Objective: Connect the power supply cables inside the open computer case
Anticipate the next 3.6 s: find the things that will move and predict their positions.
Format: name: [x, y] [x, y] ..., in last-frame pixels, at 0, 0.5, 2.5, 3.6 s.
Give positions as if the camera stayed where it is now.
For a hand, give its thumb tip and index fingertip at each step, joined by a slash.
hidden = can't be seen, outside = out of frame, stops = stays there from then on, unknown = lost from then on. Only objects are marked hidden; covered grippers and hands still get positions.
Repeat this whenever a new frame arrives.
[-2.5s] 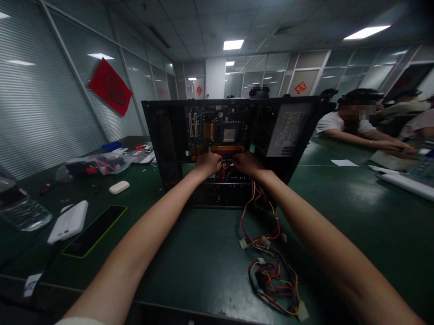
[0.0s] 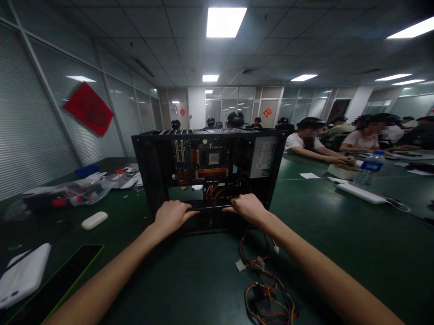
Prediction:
open black computer case: [210, 179] [242, 182] [274, 182] [252, 181]
left hand: [198, 212]/[190, 213] [238, 220]/[227, 220] [284, 208]/[280, 206] [222, 214]/[216, 211]
right hand: [224, 209]/[237, 208] [258, 202]/[261, 204] [288, 191]/[284, 197] [251, 210]/[260, 212]

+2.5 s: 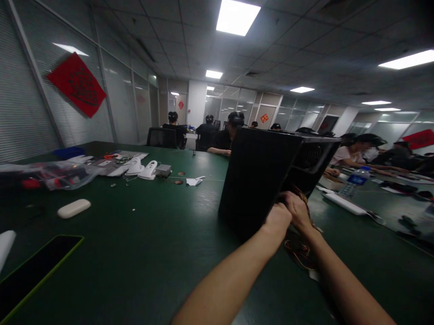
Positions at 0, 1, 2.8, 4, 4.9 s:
open black computer case: [275, 185] [252, 182] [202, 173] stops
black power connector with multicolored cables: hidden hidden hidden [232, 168] [235, 153]
left hand: [280, 212]/[276, 210] [219, 213]/[212, 210] [202, 202]/[198, 199] [200, 199]/[206, 173] [201, 198]/[208, 163]
right hand: [285, 196]/[279, 201] [248, 211]/[257, 214] unknown

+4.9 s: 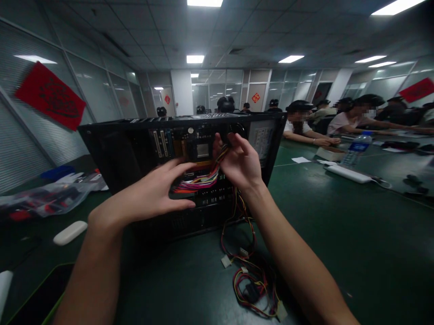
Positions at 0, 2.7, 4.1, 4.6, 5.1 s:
black power connector with multicolored cables: [224, 147] [222, 175] [208, 165] [208, 163] [203, 167]
left hand: [195, 205]/[197, 163] [220, 186]/[221, 168] [210, 174]/[201, 149] [201, 177]/[205, 151] [204, 190]/[204, 150]

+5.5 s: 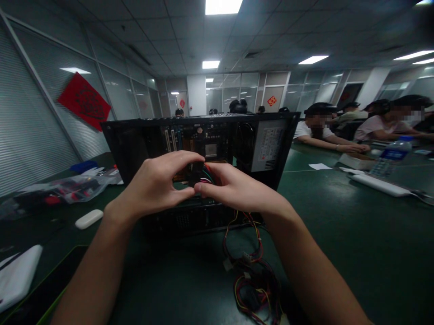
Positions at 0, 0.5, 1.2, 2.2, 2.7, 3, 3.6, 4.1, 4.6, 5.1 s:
black power connector with multicolored cables: [197, 174] [198, 176] [196, 178] [195, 185] [195, 186] [195, 186] [197, 183] [198, 179] [200, 169] [194, 173]
left hand: [195, 186]/[204, 161] [196, 186]/[205, 164] [195, 190]/[204, 165] [195, 196]/[206, 173] [194, 198]/[210, 172] [197, 198]/[210, 173] [199, 191]/[206, 168] [197, 188]/[201, 167] [195, 187]/[201, 155] [196, 187]/[200, 160]
right hand: [194, 188]/[195, 187] [196, 187]/[193, 185] [196, 190]/[192, 189] [191, 196]/[192, 198] [192, 199]/[193, 199] [193, 199]/[192, 197] [196, 194]/[200, 195] [194, 190]/[199, 193] [191, 180]/[197, 184] [183, 185]/[185, 183]

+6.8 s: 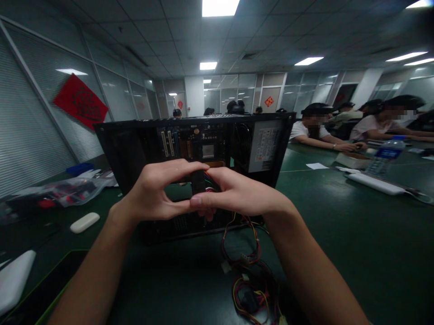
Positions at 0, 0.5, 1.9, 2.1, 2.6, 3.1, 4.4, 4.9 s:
black power connector with multicolored cables: [199, 184] [199, 183] [203, 200] [197, 197] [196, 198] [196, 190] [190, 186] [190, 186]
left hand: [201, 199]/[208, 170] [206, 200]/[209, 171] [211, 209]/[221, 179] [208, 206]/[211, 180] [204, 206]/[210, 178] [199, 197]/[203, 172] [200, 200]/[191, 177] [197, 198]/[189, 176]
right hand: [186, 206]/[193, 202] [185, 200]/[185, 197] [207, 215]/[201, 210] [207, 208]/[204, 205] [198, 210]/[198, 207] [193, 205]/[197, 203] [191, 200]/[187, 198] [191, 200]/[185, 197]

